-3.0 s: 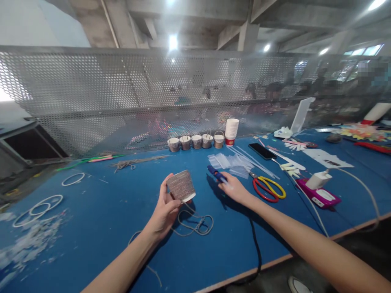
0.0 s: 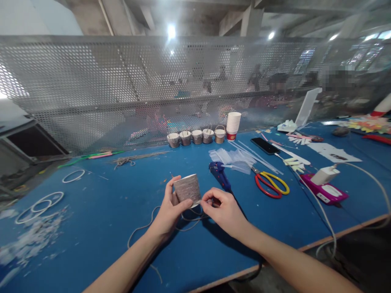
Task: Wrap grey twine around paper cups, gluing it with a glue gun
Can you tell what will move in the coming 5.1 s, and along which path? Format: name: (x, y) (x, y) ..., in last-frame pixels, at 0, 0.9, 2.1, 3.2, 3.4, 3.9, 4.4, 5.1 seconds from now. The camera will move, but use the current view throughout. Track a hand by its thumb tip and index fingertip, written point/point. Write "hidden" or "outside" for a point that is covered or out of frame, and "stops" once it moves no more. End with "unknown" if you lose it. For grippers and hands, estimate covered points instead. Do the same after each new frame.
twine-wrapped paper cup: (188, 190) (190, 192) (188, 191) (189, 190) (186, 188) (184, 187) (184, 188) (177, 183)
blue hot glue gun: (219, 174) (219, 174) (219, 174) (219, 174) (219, 174) (219, 174) (217, 170) (216, 195)
length of grey twine: (194, 216) (194, 217) (193, 217) (195, 215) (196, 218) (195, 227) stops
left hand: (192, 199)/(180, 179) (195, 200)/(183, 178) (194, 198)/(181, 178) (197, 204)/(181, 178) (195, 200)/(178, 177) (193, 198)/(176, 175) (192, 195)/(174, 176) (187, 192)/(168, 175)
right hand: (204, 203)/(203, 208) (202, 206)/(203, 209) (205, 207)/(203, 210) (208, 205)/(205, 208) (206, 243)/(200, 246) (226, 180)/(226, 176) (214, 175)/(216, 177) (211, 202)/(219, 208)

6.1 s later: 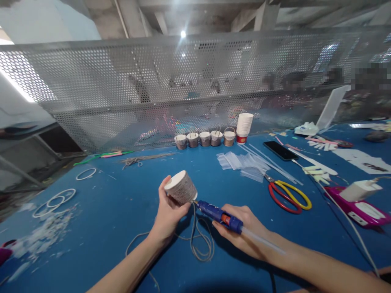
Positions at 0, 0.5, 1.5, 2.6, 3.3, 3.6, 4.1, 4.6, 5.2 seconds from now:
blue hot glue gun: (220, 216) (221, 215) (224, 213) (226, 211) (226, 209) (224, 212) (226, 211) stops
left hand: (191, 201)/(170, 177) (190, 201)/(170, 177) (189, 202)/(171, 174) (182, 206)/(177, 175) (179, 207)/(179, 177) (181, 205)/(178, 176) (180, 205)/(179, 176) (182, 205)/(179, 177) (178, 209)/(183, 178)
right hand: (216, 220)/(225, 228) (217, 221)/(225, 229) (217, 219)/(229, 228) (219, 219)/(233, 228) (220, 218)/(230, 227) (218, 221)/(230, 229) (219, 220)/(230, 227) (219, 222)/(231, 229) (220, 218)/(228, 226)

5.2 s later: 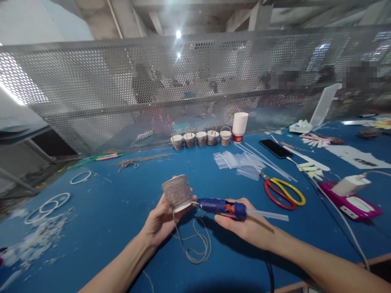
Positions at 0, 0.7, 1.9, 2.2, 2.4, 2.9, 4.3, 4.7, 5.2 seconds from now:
twine-wrapped paper cup: (178, 193) (177, 187) (187, 196) (190, 197) (190, 198) (192, 198) stops
blue hot glue gun: (222, 208) hidden (227, 188) stops
length of grey twine: (194, 240) (194, 240) (204, 235) (202, 234) stops
left hand: (174, 210)/(180, 179) (178, 203)/(172, 175) (194, 212)/(175, 182) (196, 212)/(179, 183) (196, 213)/(180, 183) (196, 212)/(181, 180) (198, 215)/(186, 184) (198, 215)/(187, 185) (195, 213)/(186, 183)

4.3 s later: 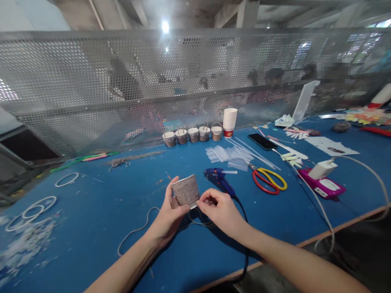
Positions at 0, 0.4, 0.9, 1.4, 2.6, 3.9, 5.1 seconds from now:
length of grey twine: (195, 220) (195, 220) (195, 220) (193, 218) (194, 218) (195, 218) (202, 230)
left hand: (192, 205)/(179, 178) (192, 205)/(181, 179) (189, 203)/(180, 178) (190, 201)/(176, 177) (191, 206)/(178, 177) (194, 208)/(177, 177) (184, 203)/(173, 175)
right hand: (199, 203)/(202, 208) (199, 202)/(202, 207) (198, 202)/(201, 209) (200, 207)/(198, 212) (200, 207)/(202, 211) (200, 208)/(201, 213) (229, 236)/(221, 229)

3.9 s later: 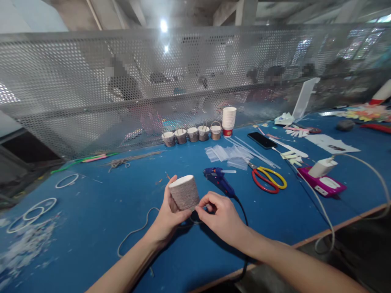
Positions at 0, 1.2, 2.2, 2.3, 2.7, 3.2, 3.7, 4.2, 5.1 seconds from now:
twine-wrapped paper cup: (185, 193) (181, 189) (180, 187) (180, 187) stops
blue hot glue gun: (218, 179) (218, 179) (228, 209) (222, 218) (218, 222) (216, 223) (221, 219) (218, 223) (221, 224)
length of grey twine: (194, 218) (200, 231) stops
left hand: (193, 208)/(176, 177) (183, 203)/(173, 175) (185, 199)/(169, 175) (186, 200)/(170, 176) (186, 200)/(169, 175) (186, 201)/(170, 175) (184, 202)/(172, 175) (183, 204)/(173, 175) (181, 205)/(172, 174)
right hand: (200, 208)/(201, 213) (228, 236)/(220, 229) (222, 215)/(228, 222) (218, 224)/(226, 233) (213, 230)/(220, 237) (212, 229)/(219, 238) (216, 225)/(223, 237) (215, 227)/(221, 239) (215, 228)/(222, 241)

